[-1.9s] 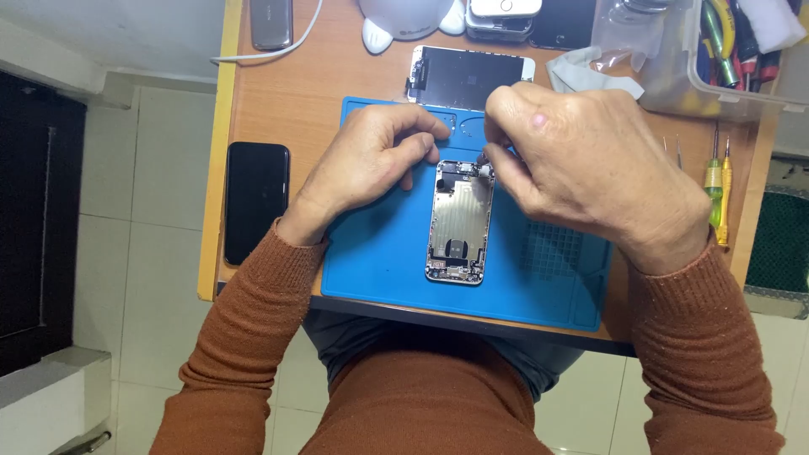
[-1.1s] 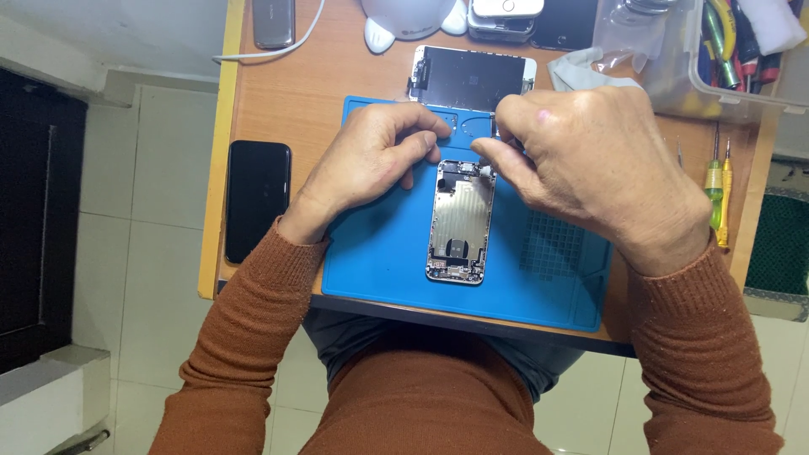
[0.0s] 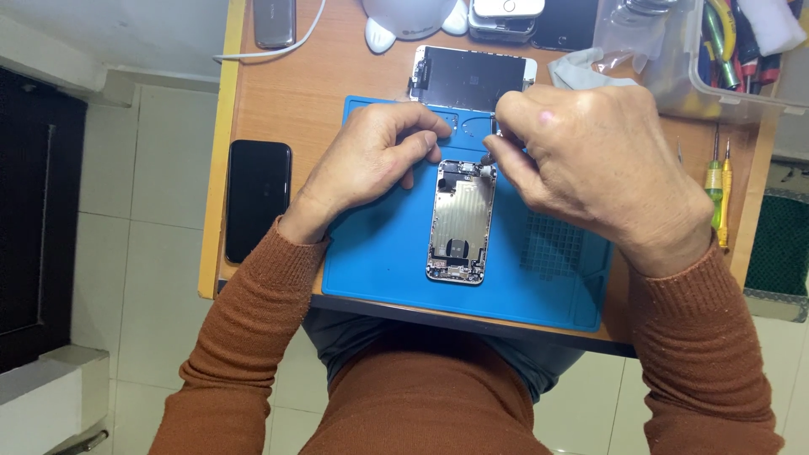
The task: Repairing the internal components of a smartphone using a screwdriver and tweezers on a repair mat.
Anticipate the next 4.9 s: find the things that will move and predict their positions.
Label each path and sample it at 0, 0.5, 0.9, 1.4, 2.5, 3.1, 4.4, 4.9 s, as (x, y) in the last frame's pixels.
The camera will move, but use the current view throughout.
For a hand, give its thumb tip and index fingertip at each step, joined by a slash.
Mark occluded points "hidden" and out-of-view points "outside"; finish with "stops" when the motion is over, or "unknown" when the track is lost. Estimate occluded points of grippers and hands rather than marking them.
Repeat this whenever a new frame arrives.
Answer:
copper precision screwdriver: (488, 157) (492, 157) (490, 159) (491, 157) (491, 125) stops
left hand: (432, 135)/(452, 137) (431, 135)/(450, 138) (432, 134)/(451, 136) (432, 135)/(451, 136) (438, 141)/(455, 144) (441, 138)/(452, 145) (447, 130)/(449, 144) (439, 116)/(442, 130)
right hand: (492, 136)/(532, 137) (500, 138)/(535, 133) (494, 145)/(530, 133) (499, 149)/(527, 141) (516, 121)/(518, 116) (515, 119)/(516, 116) (506, 123)/(506, 118) (506, 124)/(507, 117)

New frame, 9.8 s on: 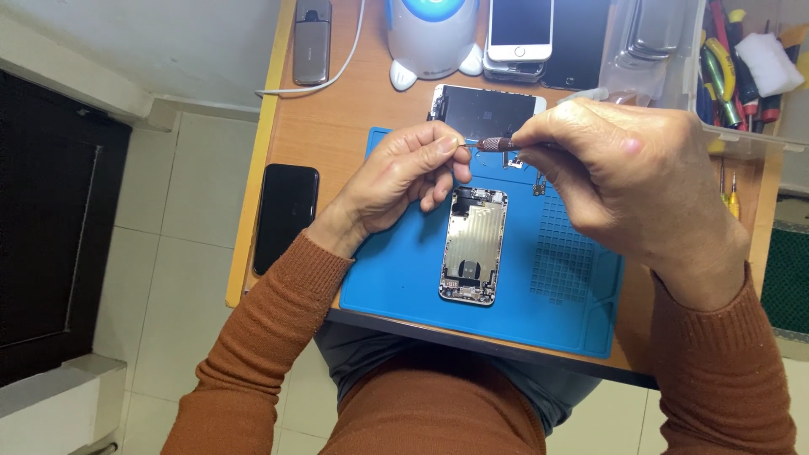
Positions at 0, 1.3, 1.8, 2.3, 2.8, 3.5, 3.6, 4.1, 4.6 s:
copper precision screwdriver: (503, 144) (519, 160) (533, 151) (535, 152) (532, 149) (508, 143) (509, 142) (514, 142) (515, 140)
left hand: (455, 141)/(463, 159) (447, 138)/(450, 156) (457, 168)/(472, 157) (467, 172)/(486, 154) (458, 169)/(463, 168) (458, 168)/(463, 166) (458, 167)/(463, 166) (466, 166)/(478, 150) (465, 172)/(480, 152)
right hand: (518, 144)/(517, 138) (535, 160)/(541, 148) (553, 144)/(556, 146) (556, 145)/(562, 144) (555, 143)/(561, 144) (526, 138)/(525, 135) (527, 137)/(526, 133) (533, 134)/(533, 132) (534, 134)/(532, 132)

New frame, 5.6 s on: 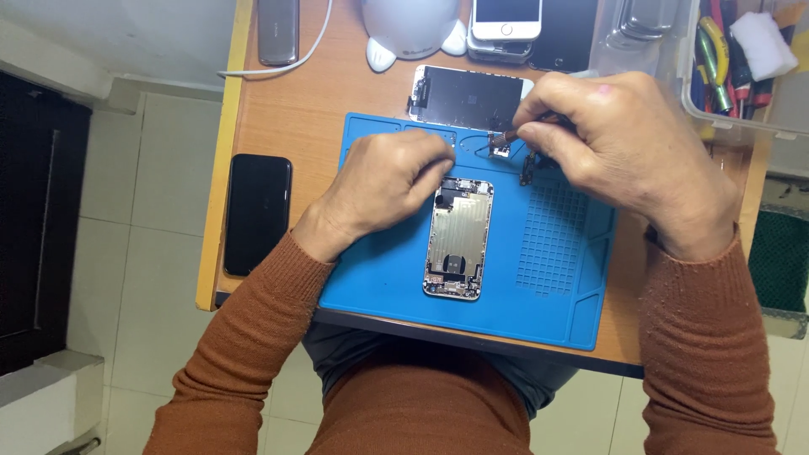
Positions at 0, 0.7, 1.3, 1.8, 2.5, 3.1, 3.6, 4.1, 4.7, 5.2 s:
copper precision screwdriver: (508, 136) (509, 135) (512, 137) (513, 135) (515, 134) (517, 129) (520, 127) (526, 125) (523, 145) (521, 147)
left hand: (445, 161)/(446, 163) (447, 155)/(455, 147) (458, 161)/(461, 147) (457, 165)/(466, 146) (454, 164)/(462, 146) (460, 165)/(467, 148) (457, 164)/(467, 149) (448, 156)/(447, 159) (446, 143)/(459, 160) (449, 142)/(459, 158)
right hand: (528, 131)/(526, 128) (533, 134)/(520, 131) (543, 135)/(525, 128) (543, 133)/(527, 127) (542, 131)/(528, 127) (539, 127)/(524, 123) (543, 122)/(527, 121) (547, 120)/(533, 123) (551, 149)/(540, 142) (547, 151)/(535, 147)

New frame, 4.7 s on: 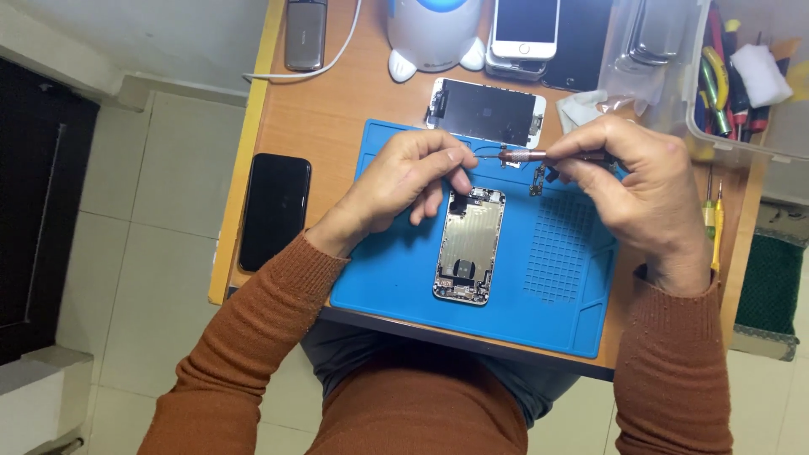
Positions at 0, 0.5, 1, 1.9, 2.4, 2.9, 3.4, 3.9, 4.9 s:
copper precision screwdriver: (535, 155) (533, 158) (532, 159) (553, 142) (529, 158) (527, 157) (520, 161) (520, 162) (527, 159)
left hand: (461, 150)/(473, 168) (464, 150)/(472, 166) (463, 148)/(472, 166) (455, 133)/(457, 150) (456, 134)/(457, 154) (455, 133)/(457, 153) (463, 173)/(456, 172) (467, 178)/(457, 180) (461, 142)/(457, 156)
right hand: (561, 161)/(552, 154) (557, 163)/(546, 158) (555, 165)/(546, 155) (576, 136)/(575, 136) (542, 154)/(538, 158) (541, 153)/(537, 157) (536, 166)/(525, 162) (547, 164)/(527, 165) (543, 164)/(535, 162)

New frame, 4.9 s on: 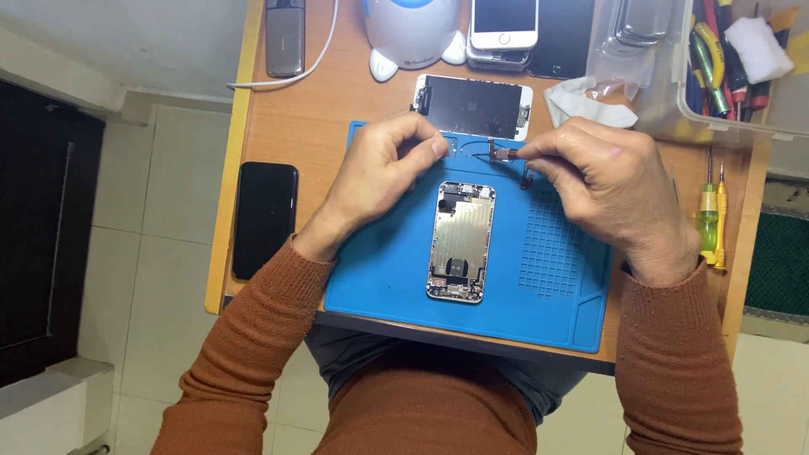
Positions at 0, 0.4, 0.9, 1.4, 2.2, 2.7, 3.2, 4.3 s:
copper precision screwdriver: (513, 153) (511, 153) (509, 155) (523, 157) (500, 146) stops
left hand: (445, 140)/(442, 154) (445, 142)/(442, 153) (462, 179)/(453, 181) (462, 176)/(457, 173) (429, 127)/(440, 141) (433, 128)/(443, 136) (432, 128)/(441, 138) (437, 133)/(442, 139)

